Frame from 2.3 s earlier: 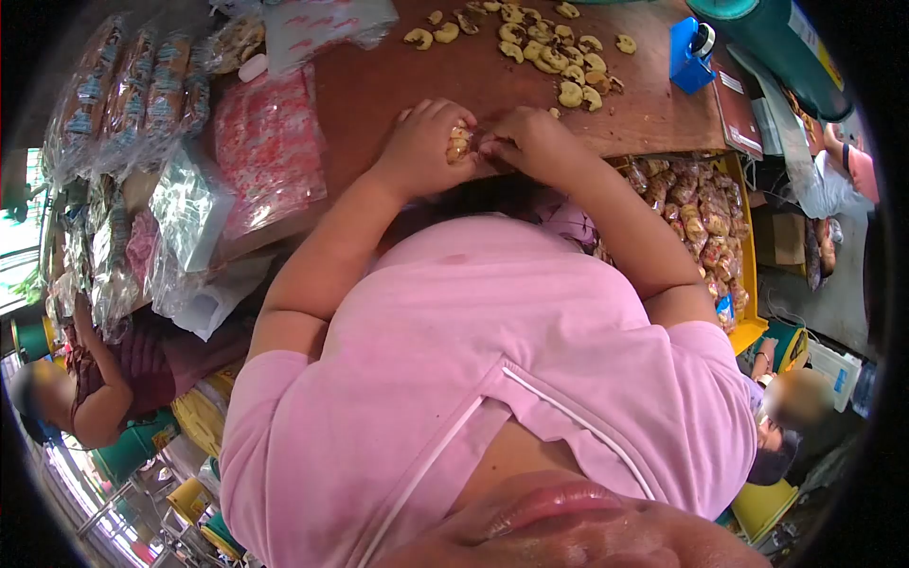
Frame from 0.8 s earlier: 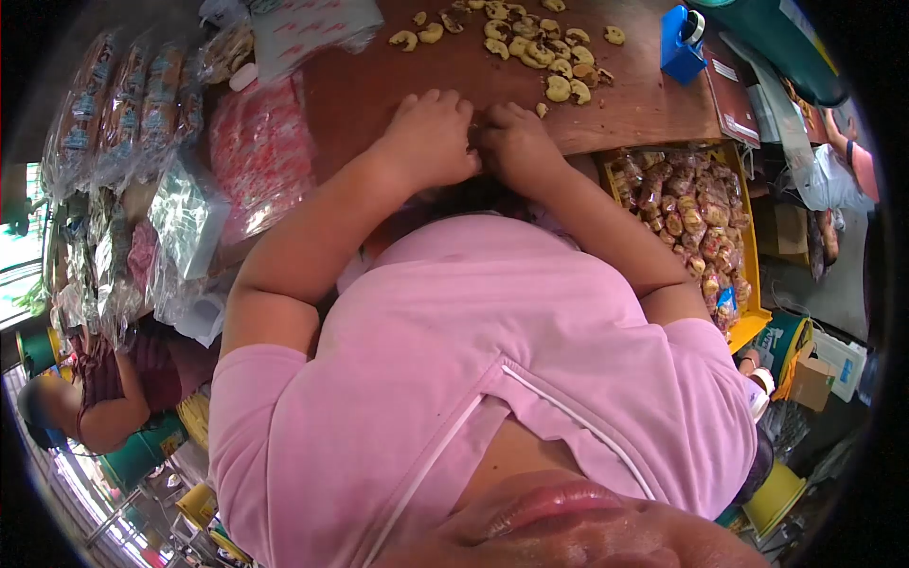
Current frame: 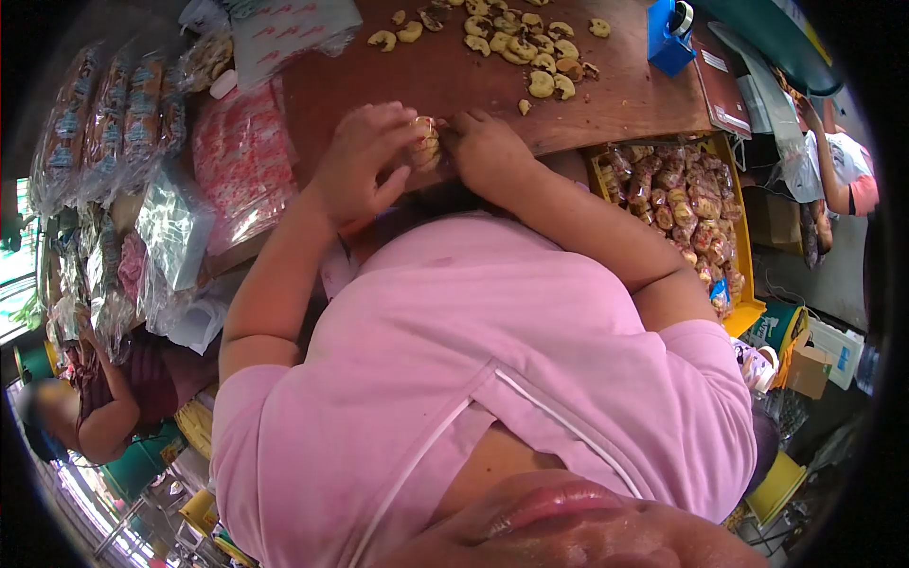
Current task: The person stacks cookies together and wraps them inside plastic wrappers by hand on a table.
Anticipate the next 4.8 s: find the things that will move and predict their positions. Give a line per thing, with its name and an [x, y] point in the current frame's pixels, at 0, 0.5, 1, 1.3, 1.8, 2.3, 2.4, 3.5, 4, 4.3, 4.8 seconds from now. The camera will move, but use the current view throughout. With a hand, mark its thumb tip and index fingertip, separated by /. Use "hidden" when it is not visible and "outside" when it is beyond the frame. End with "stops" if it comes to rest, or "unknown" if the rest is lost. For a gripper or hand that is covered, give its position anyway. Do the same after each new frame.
wrapped cookie pack: [425, 143] [429, 143] [453, 145] [472, 150] [516, 102] [487, 84] [488, 85] [483, 145] [636, 119] hidden hidden
left hand: [402, 170]/[422, 125] [396, 168]/[435, 149] [437, 162]/[472, 142] [469, 168]/[502, 137] [547, 113]/[516, 102] [475, 28]/[486, 64] [480, 31]/[489, 66] [442, 86]/[511, 116] [452, 27]/outside outside outside
right hand: [458, 151]/[447, 133] [456, 152]/[448, 139] [492, 143]/[488, 124] [637, 97]/[639, 75] [687, 32]/[674, 35] [631, 62]/[629, 59] [600, 76]/[604, 76] [479, 113]/[474, 110] [623, 145]/[650, 117] [623, 136]/[634, 122] [505, 128]/[510, 120]

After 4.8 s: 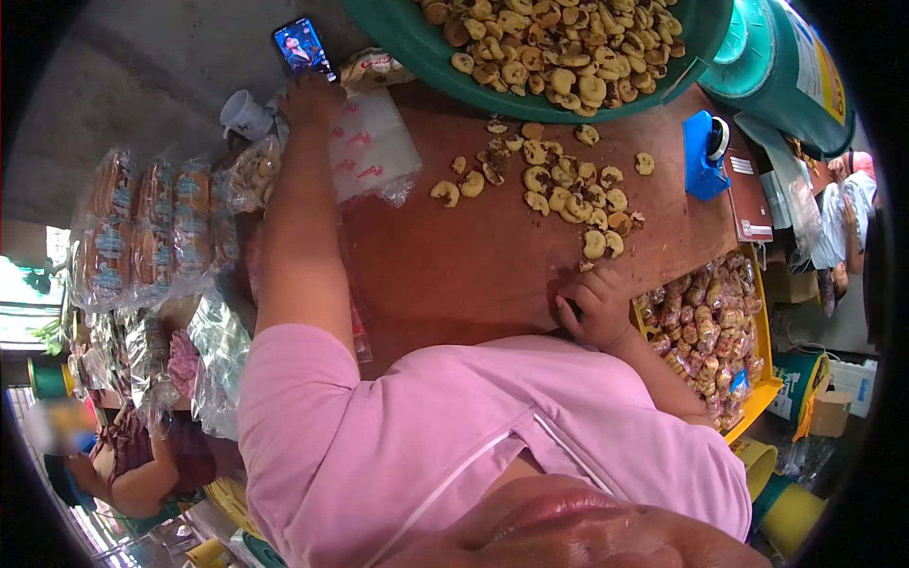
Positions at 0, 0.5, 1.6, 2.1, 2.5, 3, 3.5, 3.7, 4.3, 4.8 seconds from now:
left hand: [335, 88]/[318, 77] [606, 451]/[656, 436] [551, 313]/[556, 316] [537, 255]/[539, 250] [535, 247]/[538, 244] unknown
right hand: [563, 299]/[568, 293] [561, 305]/[568, 301] [594, 187]/[603, 157] [579, 112]/[551, 65] [593, 109]/[560, 70] [605, 111]/[575, 76] [599, 104]/[574, 80] [596, 111]/[577, 87] [550, 223]/[539, 203] [524, 278]/[516, 258]

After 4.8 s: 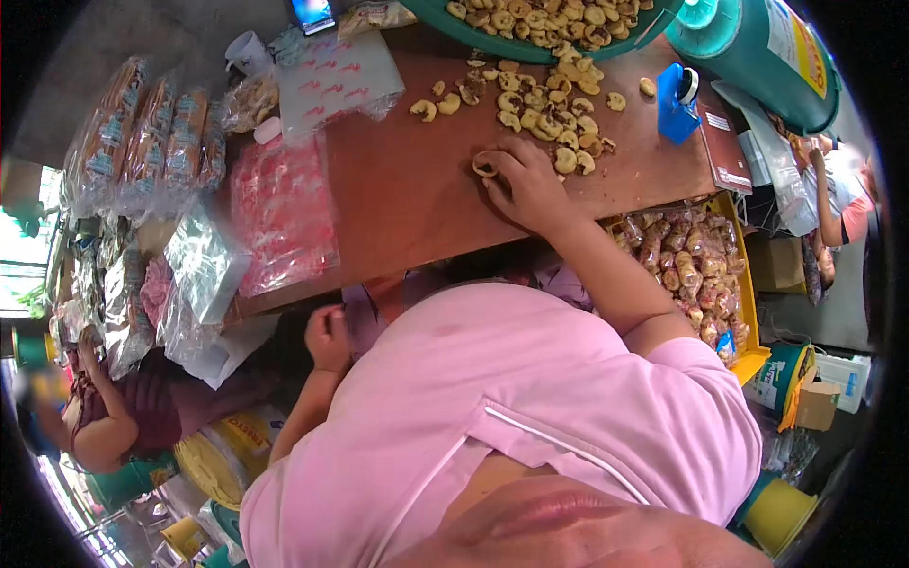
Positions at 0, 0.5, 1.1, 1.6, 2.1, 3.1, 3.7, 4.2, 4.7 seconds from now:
stack of cookies: [486, 165] [486, 166] [484, 173] [481, 163] [514, 174] [418, 146] [423, 156] [437, 171] [440, 175]
left hand: [337, 311]/[336, 305] [360, 331]/[362, 327] [566, 499]/[599, 480] [540, 290]/[561, 287] [407, 137]/[422, 130] [390, 117]/[420, 128] [397, 120]/[422, 136] [421, 121]/[451, 142] [423, 124]/[458, 147]
right hand: [495, 181]/[487, 157] [495, 179]/[490, 160] [523, 183]/[524, 170] [493, 176]/[491, 151] [517, 182]/[516, 161] [491, 170]/[496, 154] [534, 81]/[539, 77] [530, 93]/[539, 87] [517, 90]/[518, 94]

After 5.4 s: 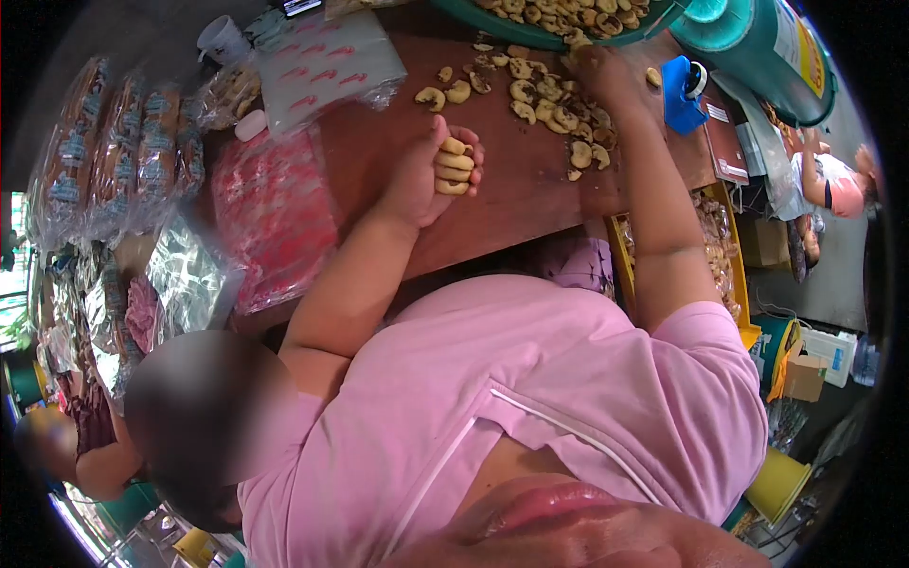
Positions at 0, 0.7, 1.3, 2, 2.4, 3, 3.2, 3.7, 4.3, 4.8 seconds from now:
stack of cookies: [453, 168] [462, 170] [459, 170] [501, 180] [518, 169] [380, 214] [527, 92] [565, 167] [496, 203] [498, 201]
clear plastic wrapper: hidden hidden hidden [275, 215] [275, 215] [280, 203] [282, 210] [504, 210] [501, 218] [524, 213]
left hand: [433, 117]/[468, 142] [435, 129]/[487, 134] [432, 118]/[492, 137] [408, 166]/[406, 146] [305, 212]/[287, 212] [291, 207]/[283, 196] [261, 184]/[262, 175] [502, 234]/[477, 168] [502, 242]/[502, 163] [492, 233]/[507, 169]
right hand: [577, 61]/[586, 50] [479, 140]/[468, 131] [478, 168]/[470, 132] [500, 208]/[505, 136] [514, 191]/[529, 130] [385, 242]/[367, 183] [515, 108]/[528, 65] [557, 193]/[570, 131] [495, 226]/[503, 156] [547, 238]/[553, 256]

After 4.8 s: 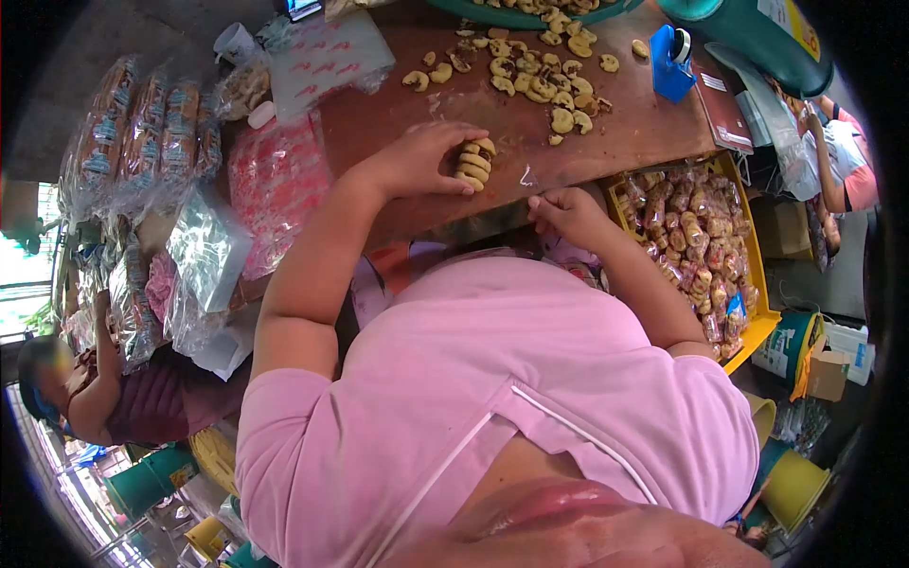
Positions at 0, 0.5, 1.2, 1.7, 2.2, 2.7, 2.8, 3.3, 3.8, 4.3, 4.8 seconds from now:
stack of cookies: [474, 163] [468, 158] hidden hidden [449, 170] hidden hidden hidden hidden [463, 161] [467, 168]
clear plastic wrapper: [497, 170] [463, 184] [434, 161] [443, 132] [453, 135] [455, 133] [455, 130] [451, 136] [465, 134] [469, 154] [479, 160]
left hand: [470, 193]/[483, 134] [466, 191]/[483, 134] [420, 199]/[414, 178] [426, 159]/[426, 149] [423, 175]/[418, 163] [434, 173]/[434, 157] [437, 171]/[438, 153] [429, 162]/[434, 147] [456, 167]/[447, 144] [461, 172]/[457, 136] [481, 179]/[465, 147]
right hand: [530, 201]/[540, 222] [476, 175]/[472, 164] [449, 176]/[447, 161] [448, 173]/[448, 158] [442, 173]/[444, 157] [448, 169]/[451, 156] [451, 169]/[454, 154] [452, 177]/[452, 165] [447, 183]/[450, 159] [470, 186]/[460, 154] [494, 195]/[483, 152]

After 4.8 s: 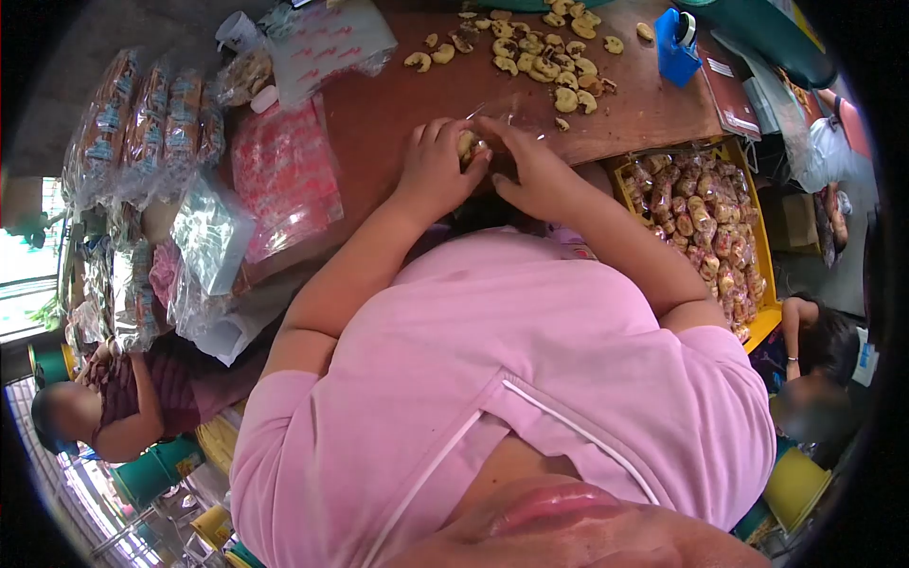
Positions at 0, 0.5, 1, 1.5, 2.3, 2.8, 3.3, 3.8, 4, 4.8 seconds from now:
stack of cookies: [469, 146] [469, 152] [471, 155] [468, 157] [470, 158] [472, 166] [468, 166] [482, 168] [489, 167] [466, 161]
clear plastic wrapper: [480, 136] [482, 144] [478, 154] [475, 157] [478, 159] [481, 162] [477, 164] [485, 165] [491, 166] [470, 162]
left hand: [483, 157]/[467, 125] [484, 164]/[472, 133] [489, 169]/[478, 135] [486, 172]/[477, 140] [486, 170]/[475, 131] [481, 177]/[476, 138] [480, 177]/[473, 138] [485, 176]/[489, 125] [486, 176]/[497, 117] [427, 183]/[466, 159]
right hand: [497, 172]/[484, 129] [505, 160]/[502, 154] [503, 160]/[500, 141] [509, 170]/[502, 164] [490, 143]/[485, 128] [490, 149]/[479, 132] [497, 149]/[490, 138] [499, 169]/[487, 154] stops

